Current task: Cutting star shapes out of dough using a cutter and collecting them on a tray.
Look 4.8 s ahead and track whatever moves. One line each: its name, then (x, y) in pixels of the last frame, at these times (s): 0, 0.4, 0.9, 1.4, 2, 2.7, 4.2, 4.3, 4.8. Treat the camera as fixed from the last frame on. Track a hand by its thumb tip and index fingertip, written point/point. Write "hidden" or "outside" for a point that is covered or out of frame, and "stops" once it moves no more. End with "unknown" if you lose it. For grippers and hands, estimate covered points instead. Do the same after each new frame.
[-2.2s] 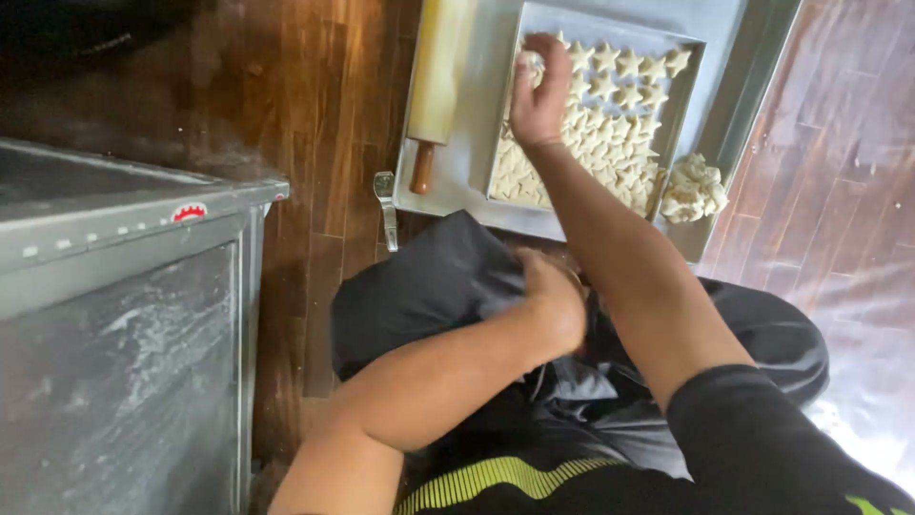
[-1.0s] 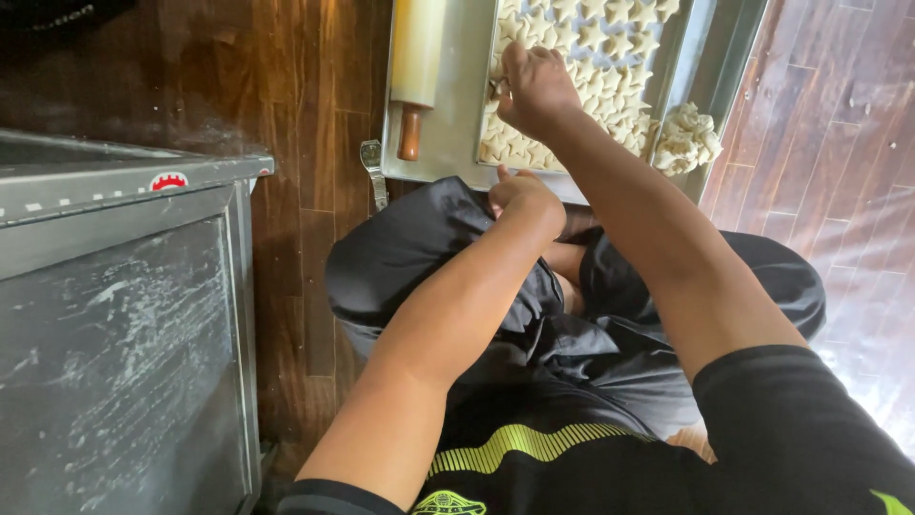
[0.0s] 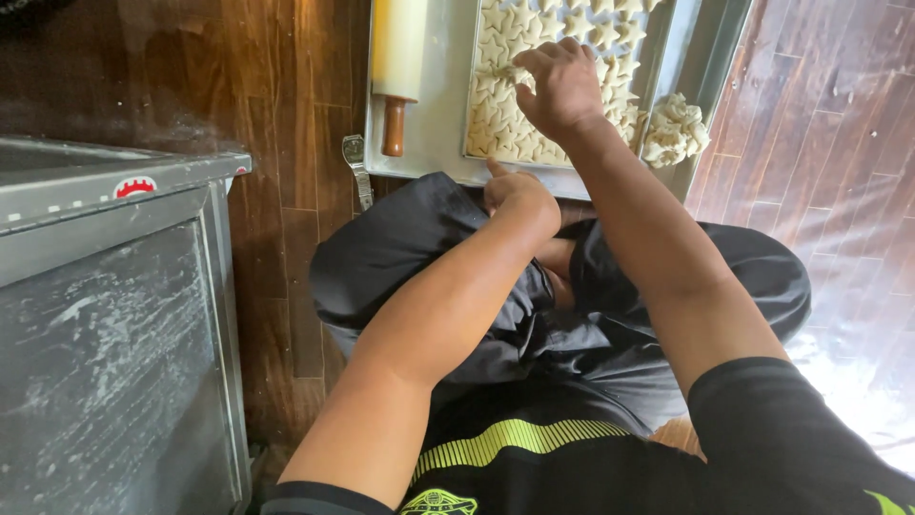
metal star cutter: (518, 76) (509, 76) (511, 73) hidden hidden (513, 70) (684, 56) (709, 47) (706, 52)
left hand: (524, 214)/(515, 173) (526, 218)/(515, 175) (522, 214)/(513, 178) (564, 212)/(519, 179) (539, 237)/(528, 214) (521, 217)/(513, 154) (521, 224)/(522, 157) stops

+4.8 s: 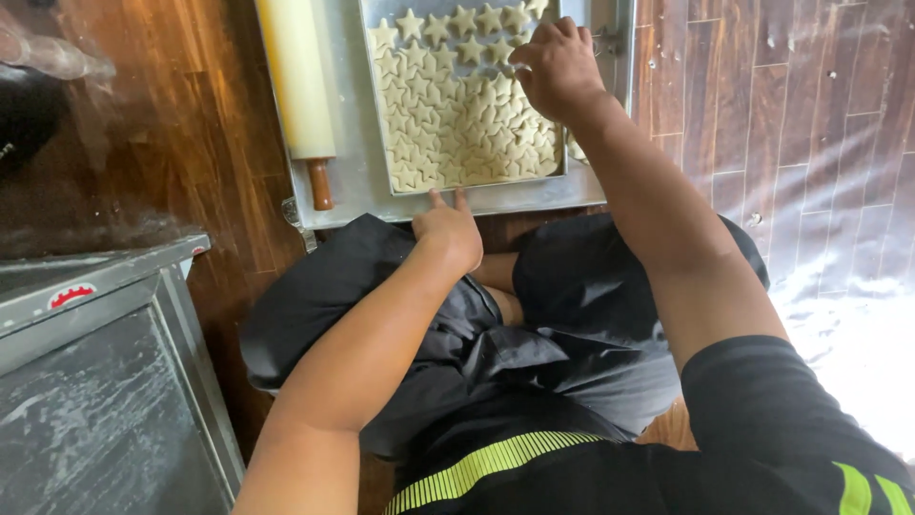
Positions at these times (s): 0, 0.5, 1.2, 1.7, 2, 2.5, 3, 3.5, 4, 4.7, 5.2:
small metal tray of dough: (466, 90) (466, 90) (466, 90) (466, 90) (466, 90) (466, 90) (454, 86) (446, 97) (455, 102) stops
left hand: (460, 246)/(451, 186) (464, 241)/(452, 188) (466, 252)/(455, 189) (466, 248)/(457, 188) (467, 241)/(458, 189) (468, 238)/(460, 188) (469, 234)/(461, 191) (466, 214)/(461, 184) (467, 222)/(461, 202) (474, 221)/(467, 203) (475, 221)/(470, 205)
right hand: (524, 70)/(516, 60) (519, 72)/(520, 76) (520, 93)/(516, 84) (526, 98)/(522, 88) (523, 83)/(525, 75) (523, 92)/(513, 84) (521, 70)/(507, 60) (553, 77)/(554, 56) (529, 98)/(523, 90) (525, 91)/(521, 87) (530, 101)/(517, 89)

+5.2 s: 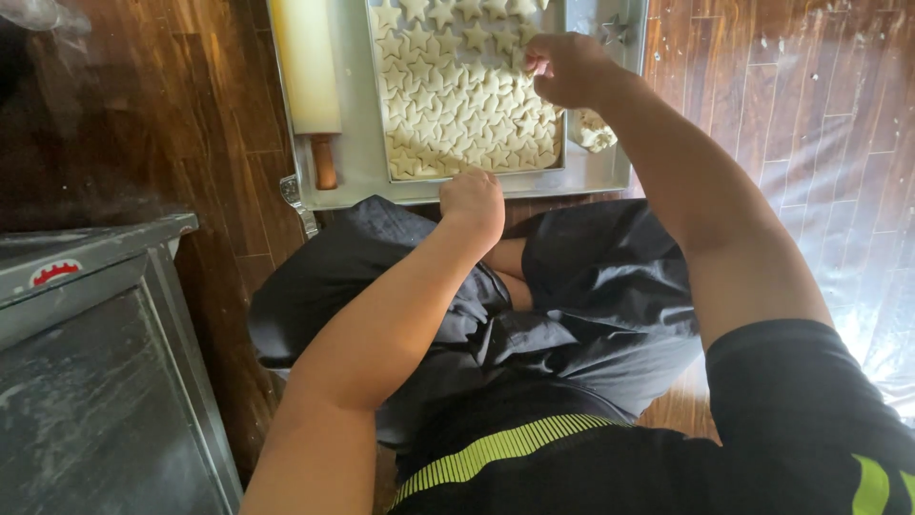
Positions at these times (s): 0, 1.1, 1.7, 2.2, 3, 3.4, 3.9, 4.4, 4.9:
left hand: (484, 204)/(479, 188) (486, 204)/(477, 183) (487, 208)/(478, 185) (486, 211)/(477, 189) (488, 203)/(476, 178) (488, 202)/(476, 185) (487, 200)/(475, 186) (483, 180)/(476, 193) (473, 214)/(466, 199)
right hand: (545, 82)/(533, 69) (533, 80)/(535, 71) (528, 83)/(527, 77) (522, 98)/(529, 82) (524, 80)/(525, 73) (525, 81)/(523, 74) (527, 71)/(523, 59) (552, 32)/(548, 23) (600, 124)/(602, 87)

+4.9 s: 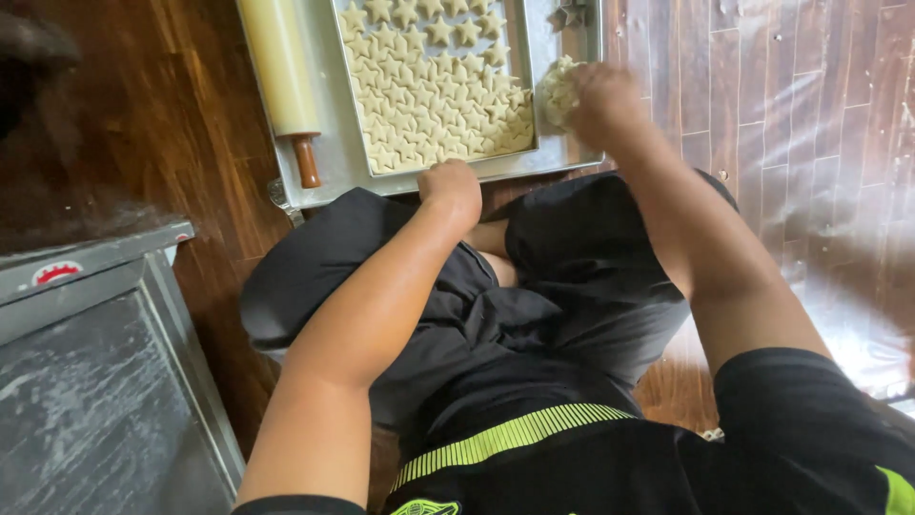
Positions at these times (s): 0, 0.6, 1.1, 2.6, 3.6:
left hand: (459, 199)/(451, 185) (529, 334)/(514, 320) (535, 381)/(510, 354) (360, 167)/(362, 162) (367, 171)/(357, 157)
right hand: (575, 99)/(574, 63) (589, 82)/(589, 62) unknown

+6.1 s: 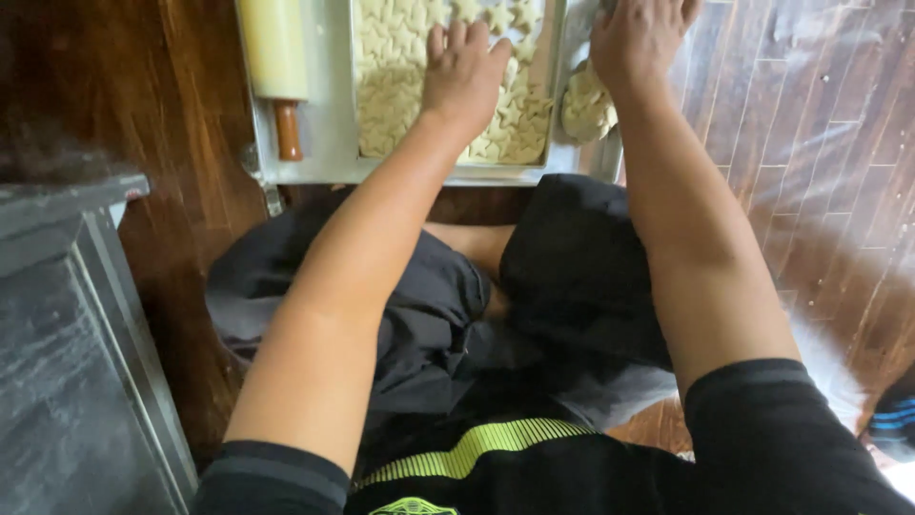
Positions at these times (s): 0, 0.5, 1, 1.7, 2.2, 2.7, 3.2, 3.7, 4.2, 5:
strip of scrap dough: hidden hidden hidden hidden (492, 57) (497, 63) (486, 81) (485, 86) (485, 92) (495, 80)
left hand: (488, 67)/(492, 56) (501, 70)/(502, 67) (492, 66)/(493, 58) (514, 71)/(511, 75) (495, 59)/(497, 57) (493, 59)/(495, 51) (463, 93)/(486, 62) (468, 83)/(472, 80) (465, 90)/(472, 80) (492, 81)/(495, 77)

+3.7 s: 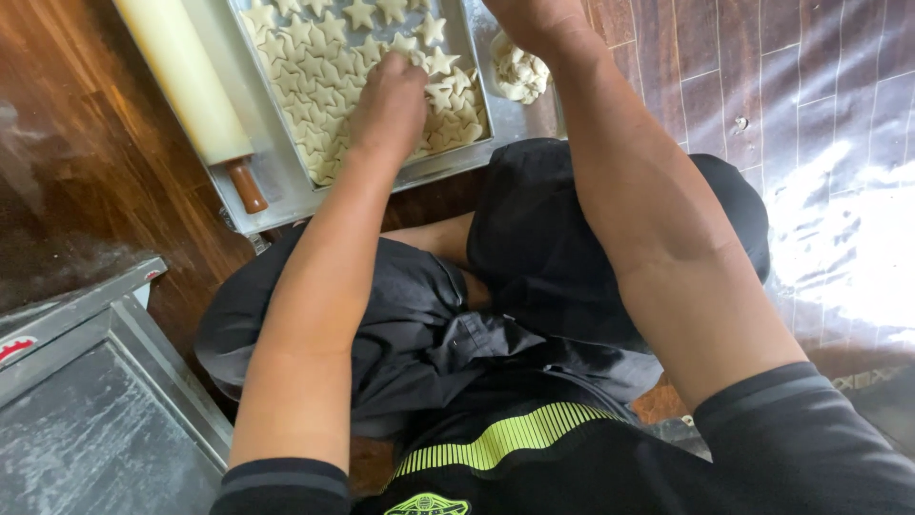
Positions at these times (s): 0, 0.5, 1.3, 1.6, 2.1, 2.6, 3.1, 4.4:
metal star cutter: hidden (481, 5) (472, 19) (477, 19) (489, 22) hidden hidden hidden
strip of scrap dough: (432, 87) (434, 92) (434, 81) (428, 76) (433, 75) (436, 70) (437, 67) hidden
left hand: (412, 91)/(418, 86) (414, 98)/(418, 86) (431, 84)/(434, 77) (424, 80)/(427, 72) (429, 79)/(434, 72) (429, 74)/(431, 68) (429, 75)/(433, 71) (415, 107)/(414, 89)

